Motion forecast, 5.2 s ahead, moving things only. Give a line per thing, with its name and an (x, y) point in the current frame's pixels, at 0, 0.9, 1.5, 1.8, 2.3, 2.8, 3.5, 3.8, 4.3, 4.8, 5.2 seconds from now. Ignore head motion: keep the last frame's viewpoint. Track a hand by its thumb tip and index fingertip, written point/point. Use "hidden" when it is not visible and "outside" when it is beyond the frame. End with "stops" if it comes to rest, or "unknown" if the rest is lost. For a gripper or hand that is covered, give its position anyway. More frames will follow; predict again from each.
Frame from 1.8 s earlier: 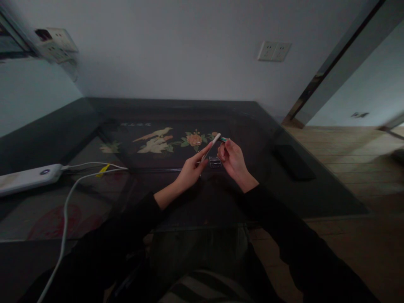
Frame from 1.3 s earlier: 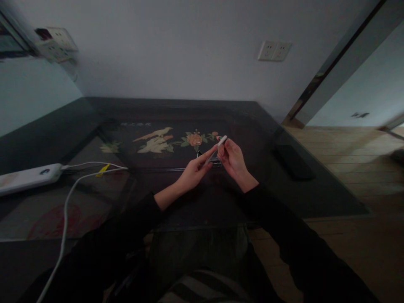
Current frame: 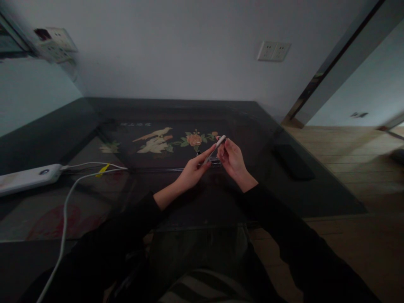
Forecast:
right hand: (225, 139)/(218, 141) (225, 139)/(218, 141) (225, 139)/(223, 149) (225, 139)/(223, 150) (225, 139)/(217, 141) (224, 139)/(222, 148) (224, 139)/(218, 140) (226, 139)/(220, 144) (226, 139)/(222, 148) (225, 139)/(218, 140) (225, 140)/(222, 148)

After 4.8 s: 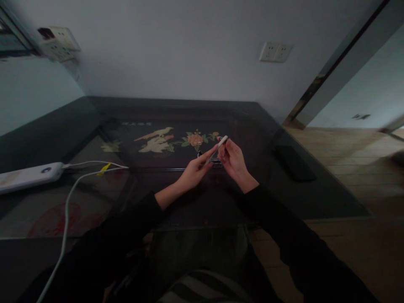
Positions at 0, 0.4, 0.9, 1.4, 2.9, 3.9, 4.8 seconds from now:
white-headed toothbrush: (214, 151) (209, 149) (214, 152) (211, 151) (209, 150) (200, 142) (205, 147)
small teal metal tool: (227, 142) (225, 141) (227, 142) (226, 140) (226, 140) (216, 144) (206, 154)
left hand: (213, 164)/(218, 146) (208, 161)/(211, 143) (212, 165)/(216, 146) (210, 162)/(213, 144) (209, 161)/(212, 144) (205, 157)/(204, 143) (205, 158)/(205, 154)
right hand: (227, 139)/(219, 141) (226, 140)/(223, 149) (226, 140)/(220, 141) (227, 140)/(223, 148) (226, 140)/(223, 149) (220, 141)/(211, 149) (205, 153)/(204, 159)

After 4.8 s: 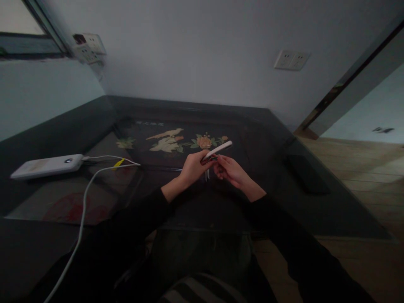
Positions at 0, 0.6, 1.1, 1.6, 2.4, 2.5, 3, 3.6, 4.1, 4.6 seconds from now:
small teal metal tool: (216, 157) (213, 157) (216, 156) (216, 156) (215, 158) (215, 158) (232, 145) (236, 145) stops
left hand: (214, 162)/(215, 158) (215, 159)/(214, 155) (215, 159)/(214, 154) (214, 160)/(214, 155) (214, 162)/(215, 156) (215, 162)/(216, 156) (213, 158)/(216, 144) (217, 166)/(221, 147) stops
right hand: (216, 156)/(213, 162) (214, 159)/(214, 162) (217, 155)/(219, 160) (218, 154)/(220, 159) (218, 157)/(212, 160) (219, 158)/(212, 158) (234, 145)/(226, 146) (236, 144)/(234, 153) stops

